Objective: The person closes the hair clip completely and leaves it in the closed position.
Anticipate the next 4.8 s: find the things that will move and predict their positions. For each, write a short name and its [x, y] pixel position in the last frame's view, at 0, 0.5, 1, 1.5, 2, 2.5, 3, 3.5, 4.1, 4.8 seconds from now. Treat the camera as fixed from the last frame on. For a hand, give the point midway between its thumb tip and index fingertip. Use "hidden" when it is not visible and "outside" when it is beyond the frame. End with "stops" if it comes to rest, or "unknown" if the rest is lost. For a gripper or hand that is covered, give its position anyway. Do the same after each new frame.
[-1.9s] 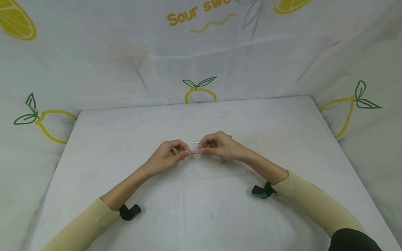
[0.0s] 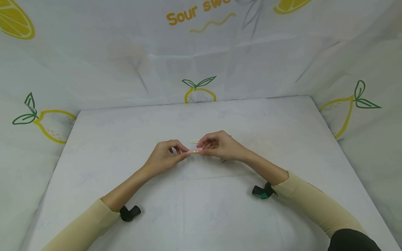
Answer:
pink hair clip: [195, 151] [196, 152] [195, 154] [195, 156] [195, 158] [195, 158] stops
left hand: [194, 155] [193, 157] [193, 159] [192, 160] [192, 162] stops
right hand: [205, 152] [205, 153] [204, 156] [204, 158] [204, 160] stops

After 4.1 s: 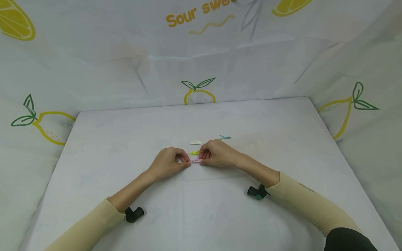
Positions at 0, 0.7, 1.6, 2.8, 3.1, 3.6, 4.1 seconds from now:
left hand: [193, 165] [193, 164] [198, 159] [212, 145] [215, 142] [221, 140] [224, 138]
right hand: [205, 163] [205, 163] [207, 158] [223, 142] [227, 139] [231, 138] [233, 138]

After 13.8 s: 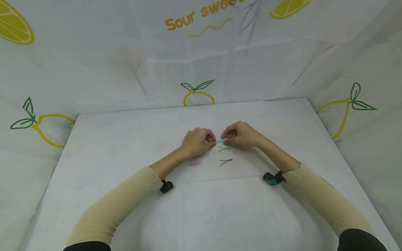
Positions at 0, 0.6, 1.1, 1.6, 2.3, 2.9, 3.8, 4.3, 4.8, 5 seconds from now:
left hand: [220, 143] [222, 145] [225, 147] [225, 150] [223, 150] [224, 151] [221, 146] stops
right hand: [229, 142] [231, 141] [232, 143] [233, 148] [233, 149] [234, 150] [232, 145] stops

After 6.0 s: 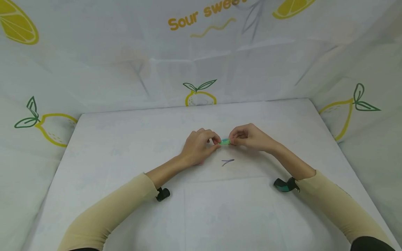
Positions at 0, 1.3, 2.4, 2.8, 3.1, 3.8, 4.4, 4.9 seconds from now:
left hand: [225, 145] [224, 146] [224, 146] [223, 146] [223, 147] [222, 150] stops
right hand: [237, 142] [234, 142] [232, 141] [231, 144] [232, 145] [235, 148] stops

